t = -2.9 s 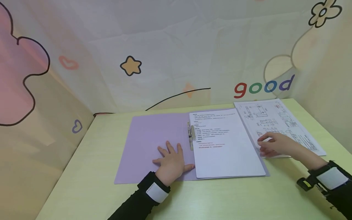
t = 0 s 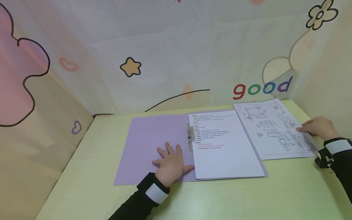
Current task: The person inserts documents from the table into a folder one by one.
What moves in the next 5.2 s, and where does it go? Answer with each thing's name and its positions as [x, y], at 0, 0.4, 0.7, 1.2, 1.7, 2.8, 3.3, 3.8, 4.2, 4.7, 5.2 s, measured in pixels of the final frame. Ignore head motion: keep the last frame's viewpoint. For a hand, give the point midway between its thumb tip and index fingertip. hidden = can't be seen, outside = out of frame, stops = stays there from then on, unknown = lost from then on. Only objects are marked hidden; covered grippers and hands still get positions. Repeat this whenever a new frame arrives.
technical drawing sheet: [276, 128] [276, 128] [278, 128] [281, 128] [281, 128] [278, 125] [279, 124] [280, 122] [278, 120] [272, 120] [264, 122]

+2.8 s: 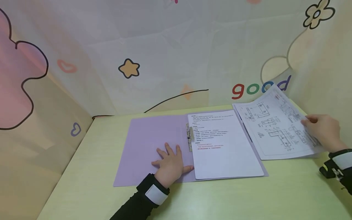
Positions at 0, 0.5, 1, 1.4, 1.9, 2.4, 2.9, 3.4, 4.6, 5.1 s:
technical drawing sheet: [277, 125] [278, 123] [279, 121] [277, 119] [271, 120] [263, 122] [255, 124] [248, 125] [234, 129] [228, 133]
right hand: [298, 120] [301, 121] [303, 122] [301, 121] [294, 122] [285, 122] [279, 122] [271, 122] [255, 125] [250, 127]

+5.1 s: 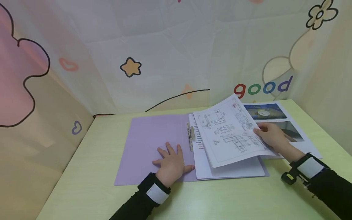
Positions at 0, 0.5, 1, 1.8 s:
technical drawing sheet: [229, 133] [227, 135] [225, 140] [224, 142]
right hand: [252, 127] [247, 130] [245, 133] [244, 140]

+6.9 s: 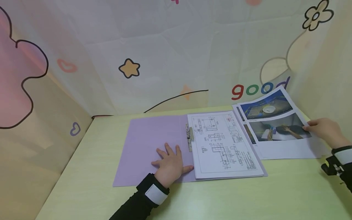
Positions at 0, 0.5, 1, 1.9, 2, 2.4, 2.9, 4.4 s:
sheet with blue and gray photos: [278, 123] [277, 120] [275, 117] [273, 114] [271, 115] [267, 115] [261, 117] [241, 125]
right hand: [300, 125] [300, 122] [299, 119] [298, 121] [297, 122] [292, 122] [286, 124] [264, 127]

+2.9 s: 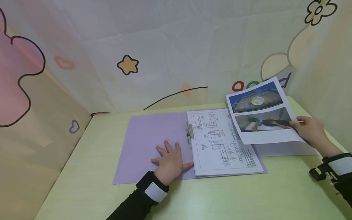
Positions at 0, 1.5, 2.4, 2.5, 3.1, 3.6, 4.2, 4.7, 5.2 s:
sheet with blue and gray photos: [262, 114] [241, 122] [230, 127] [230, 127] [225, 131] [224, 137] [223, 139] stops
right hand: [287, 121] [265, 125] [252, 128] [252, 128] [246, 131] [244, 134] [241, 138] [254, 132] [273, 130]

